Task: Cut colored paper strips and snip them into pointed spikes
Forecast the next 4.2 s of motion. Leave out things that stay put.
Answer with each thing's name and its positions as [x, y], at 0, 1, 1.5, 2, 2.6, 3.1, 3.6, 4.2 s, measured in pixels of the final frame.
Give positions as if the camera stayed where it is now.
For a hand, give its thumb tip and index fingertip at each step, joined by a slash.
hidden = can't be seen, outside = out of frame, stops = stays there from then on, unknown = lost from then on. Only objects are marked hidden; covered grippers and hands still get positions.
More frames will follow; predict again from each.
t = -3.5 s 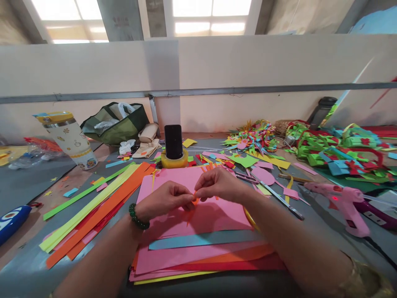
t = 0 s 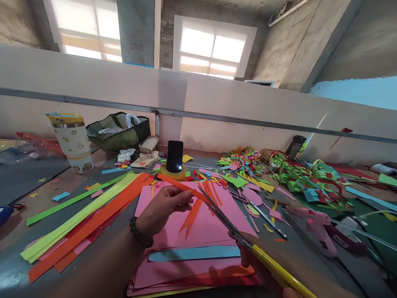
orange paper strip: [183, 187] [182, 188] [182, 187] [181, 187] [182, 185] [195, 196] [190, 201] [196, 199]
scissors with yellow and red handles: hidden hidden hidden [239, 239] [241, 216] [237, 229] stops
left hand: [195, 191]/[194, 200] [196, 193]/[196, 202] [196, 194]/[196, 202] [196, 193]/[195, 202] [191, 191]/[188, 201] [190, 217]/[188, 221] [194, 194]/[199, 208] [193, 211]/[197, 211]

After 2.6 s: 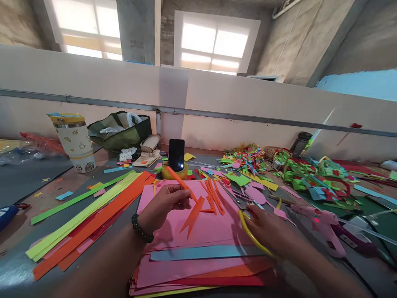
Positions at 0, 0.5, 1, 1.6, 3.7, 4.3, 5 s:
orange paper strip: [183, 184] [199, 195] [194, 199] [200, 197] [184, 198] stops
scissors with yellow and red handles: [244, 215] [246, 226] stops
left hand: [192, 190]/[189, 200] [192, 216]/[190, 220] [196, 193]/[201, 207] [194, 210]/[199, 210] [193, 215]/[194, 196] [172, 176]/[169, 175] [123, 176]/[122, 173]
right hand: [243, 213]/[243, 217] [201, 182]/[198, 174] [198, 192]/[193, 181] [206, 184]/[205, 174] outside [230, 229]/[234, 230] [208, 213]/[217, 223]

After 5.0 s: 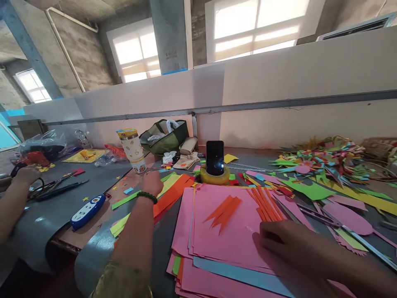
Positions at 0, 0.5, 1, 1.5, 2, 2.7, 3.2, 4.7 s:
green paper strip: [126, 199] [124, 199] [181, 149] [275, 216] [267, 215] [266, 223] [257, 236] [243, 244]
left hand: [166, 180]/[165, 177] [157, 181]/[153, 178] [178, 163]/[179, 166] [258, 231]/[259, 232] [252, 225]/[263, 232] [256, 248]/[272, 242] [257, 233]/[270, 249] [258, 242]/[264, 252]
right hand: [260, 235]/[275, 250] [260, 237]/[273, 249] [270, 218]/[270, 228] [272, 193]/[266, 201] [281, 195]/[270, 194] [269, 205]/[258, 189] [258, 213]/[253, 195] [255, 222]/[256, 213]

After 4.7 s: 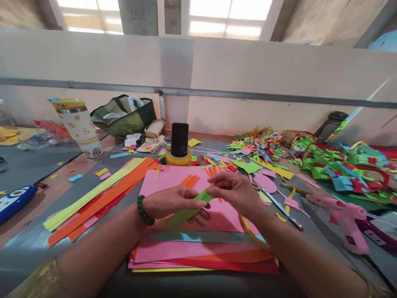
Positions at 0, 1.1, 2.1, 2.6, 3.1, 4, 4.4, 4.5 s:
scissors with yellow and red handles: [247, 225] hidden hidden hidden hidden [249, 203] stops
green paper strip: [192, 208] [176, 190] [180, 199] [181, 200] [183, 204] [189, 186] [200, 178] [200, 178]
green paper strip piece: hidden hidden hidden hidden hidden [171, 208] [162, 192] [162, 192]
left hand: [207, 205]/[210, 212] [189, 175]/[194, 181] [195, 184]/[208, 184] [196, 185]/[209, 188] [200, 192]/[208, 201] [200, 185]/[202, 188] [184, 176]/[177, 185] [183, 173]/[177, 181]

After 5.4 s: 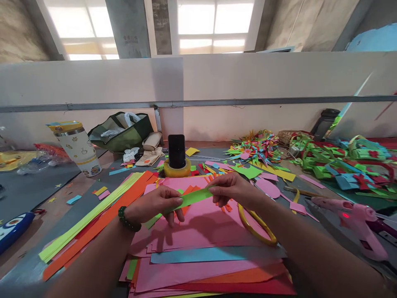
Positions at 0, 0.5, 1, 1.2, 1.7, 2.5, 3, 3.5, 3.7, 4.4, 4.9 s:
green paper strip: [195, 197] [180, 220] [189, 216] [190, 212] [192, 211] [186, 222] [184, 225] [196, 216] [196, 216] stops
left hand: [187, 199]/[183, 214] [197, 205]/[201, 224] [202, 210]/[199, 226] [196, 211]/[198, 225] [194, 210]/[196, 224] [202, 208]/[201, 230] [204, 217]/[199, 229] [199, 218]/[196, 226] [198, 218]/[194, 226] [194, 217]/[187, 222] [194, 219]/[185, 222]
right hand: [209, 190]/[206, 192] [204, 203]/[198, 199] [200, 205]/[199, 205] [205, 200]/[205, 199] [208, 199]/[208, 196] [202, 214]/[207, 217] [198, 214]/[204, 217] [207, 206]/[212, 209] [208, 204]/[213, 208] stops

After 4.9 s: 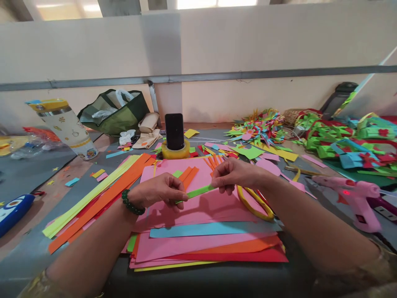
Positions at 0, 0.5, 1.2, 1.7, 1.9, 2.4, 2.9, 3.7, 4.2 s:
green paper strip: [197, 193] [189, 209] [186, 206] [186, 210] [192, 205] [193, 203] [202, 198] [202, 198] [185, 210]
left hand: [193, 198]/[184, 201] [205, 195]/[203, 213] [203, 192]/[201, 211] [208, 194]/[202, 208] [208, 195]/[200, 209] [204, 197]/[199, 211] [200, 201]/[194, 206] [194, 206]/[189, 205] [209, 203]/[205, 216]
right hand: [210, 185]/[215, 187] [204, 197]/[210, 200] [207, 189]/[212, 191] [203, 191]/[210, 195] [200, 192]/[207, 199] [210, 193]/[214, 194] [219, 187]/[227, 190] [221, 192]/[227, 194] [204, 203]/[211, 204]

